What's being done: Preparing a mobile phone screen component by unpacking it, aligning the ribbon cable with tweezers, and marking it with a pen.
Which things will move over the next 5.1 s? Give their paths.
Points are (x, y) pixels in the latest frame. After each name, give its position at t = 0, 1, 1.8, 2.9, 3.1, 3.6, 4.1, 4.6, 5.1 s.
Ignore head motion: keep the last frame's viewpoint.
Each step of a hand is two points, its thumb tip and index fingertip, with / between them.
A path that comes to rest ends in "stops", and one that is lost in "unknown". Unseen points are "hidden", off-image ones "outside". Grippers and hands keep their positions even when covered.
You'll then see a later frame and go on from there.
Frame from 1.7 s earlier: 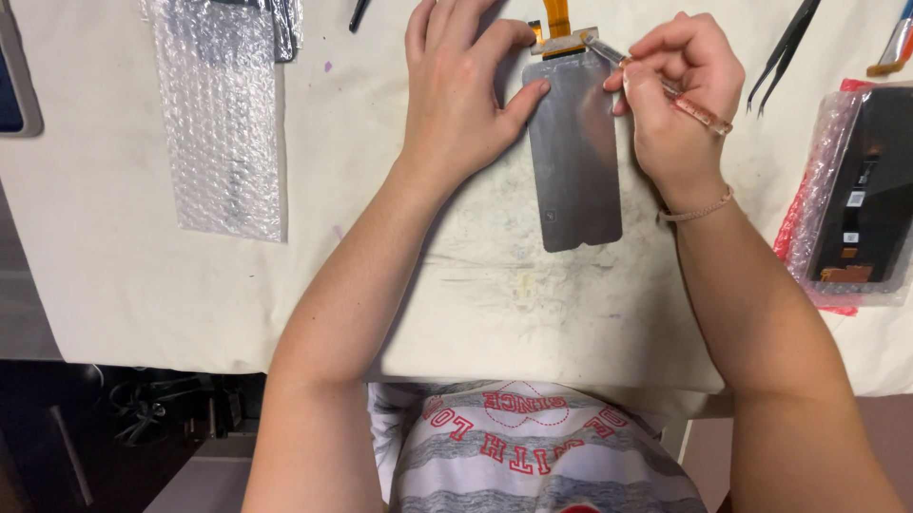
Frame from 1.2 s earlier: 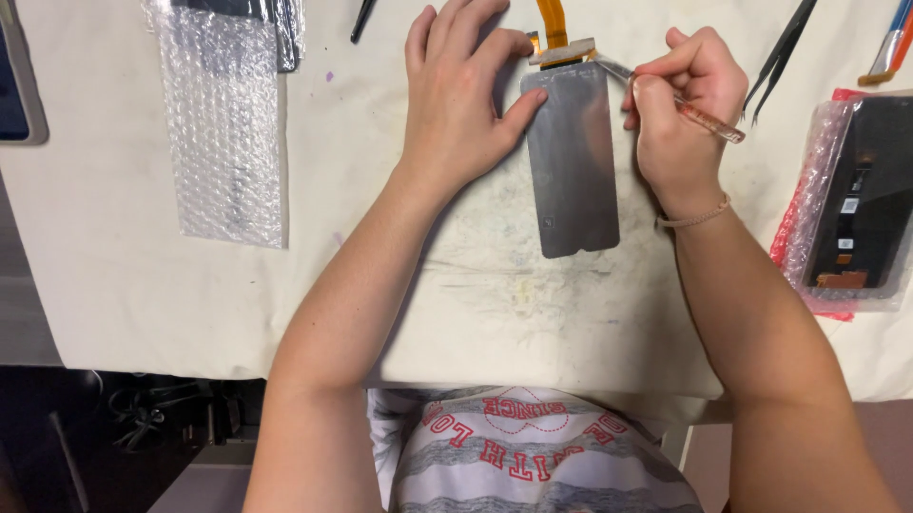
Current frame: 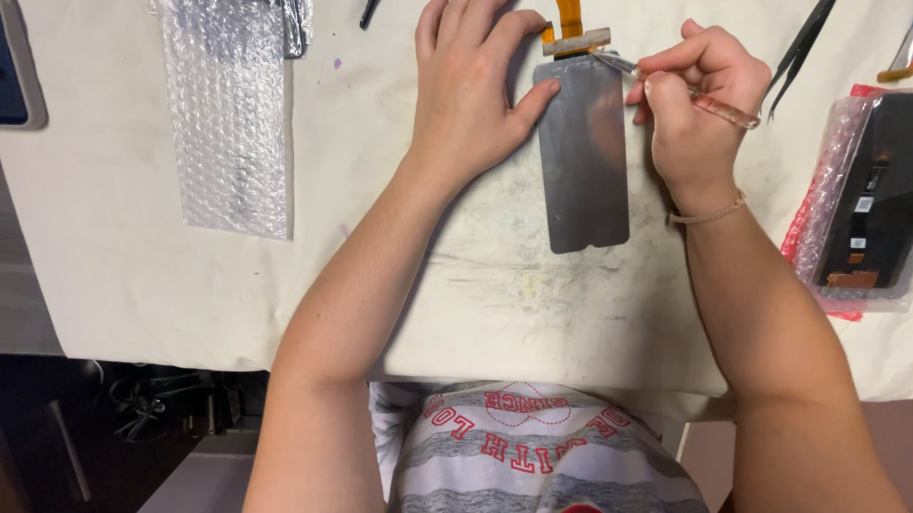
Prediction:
thin brush with clear reddish handle and metal tip: (679, 91) (630, 87) (614, 79) (654, 48) (658, 30) (671, 17) (684, 12) outside (677, 3)
left hand: (559, 85)/(539, 31) (560, 83)/(539, 24) (560, 83)/(539, 21) (552, 73)/(560, 49) (551, 69)/(558, 44) (550, 73)/(556, 51) (549, 76)/(557, 44) stops
right hand: (660, 73)/(647, 79) (614, 80)/(607, 71) (609, 85)/(596, 66) (644, 32)/(623, 36) (651, 16)/(610, 18) (661, 11)/(621, 20) (656, 18)/(632, 20) outside (655, 2)/(629, 1)

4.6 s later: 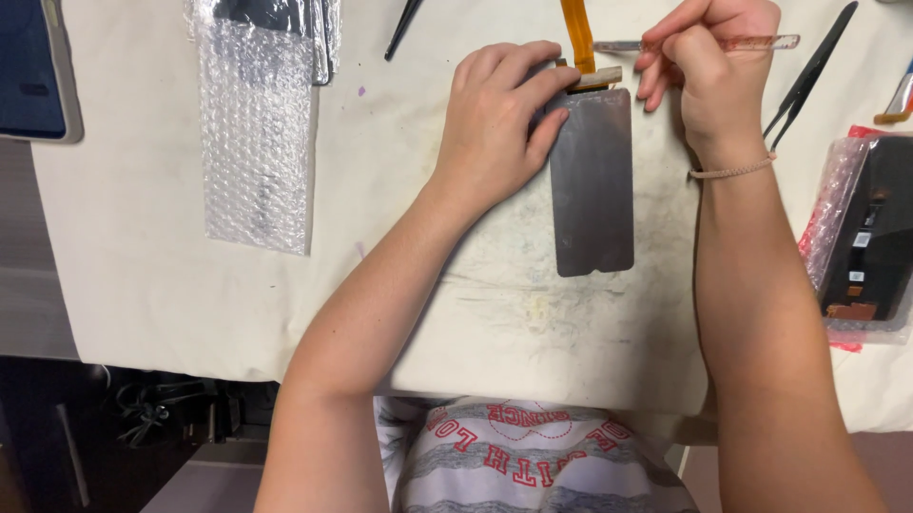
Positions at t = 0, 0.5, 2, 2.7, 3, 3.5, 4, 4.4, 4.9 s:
thin brush with clear reddish handle and metal tip: (695, 44) (686, 47) (685, 42) (669, 47) (664, 45) (654, 47) (655, 42) (651, 41) (638, 43)
right hand: (670, 41)/(646, 43) (665, 45)/(640, 44) (661, 37)/(641, 38) (650, 43)/(632, 41) (644, 37)/(632, 31) (634, 48)/(640, 46) (640, 50)/(637, 45) (654, 58)/(634, 35) (634, 45)/(622, 36)

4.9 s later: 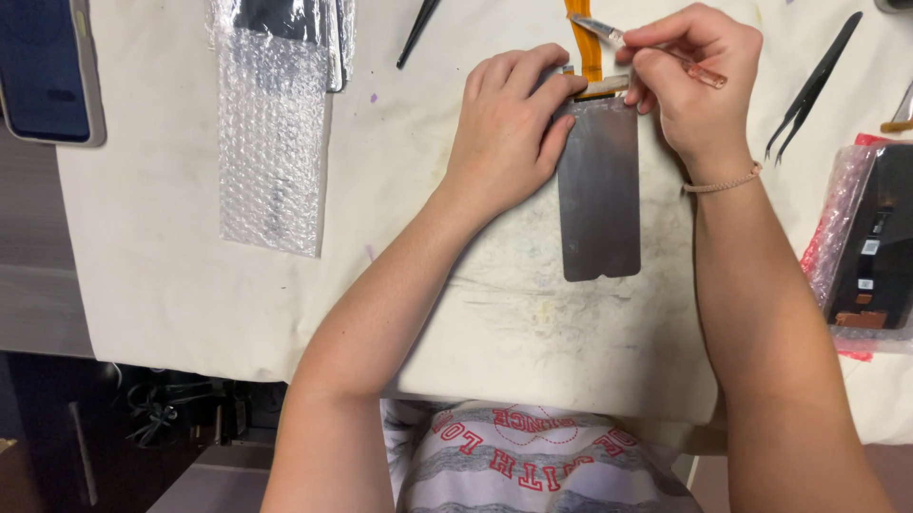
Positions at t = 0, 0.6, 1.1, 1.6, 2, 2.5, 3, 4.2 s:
thin brush with clear reddish handle and metal tip: (646, 50) (643, 48) (640, 38) (646, 40) (648, 37) (646, 36) (611, 23) (626, 33)
left hand: (567, 119)/(577, 88) (565, 113)/(574, 94) (567, 112)/(577, 94) (567, 112)/(575, 94) (566, 113)/(577, 94) (567, 113)/(576, 94) (585, 128)/(580, 87) (589, 128)/(575, 79)
right hand: (643, 51)/(631, 43) (655, 56)/(626, 38) (646, 47)/(619, 27) (655, 48)/(627, 31) (657, 49)/(632, 29) (652, 51)/(626, 37) (633, 34)/(633, 48) (631, 35)/(615, 30)

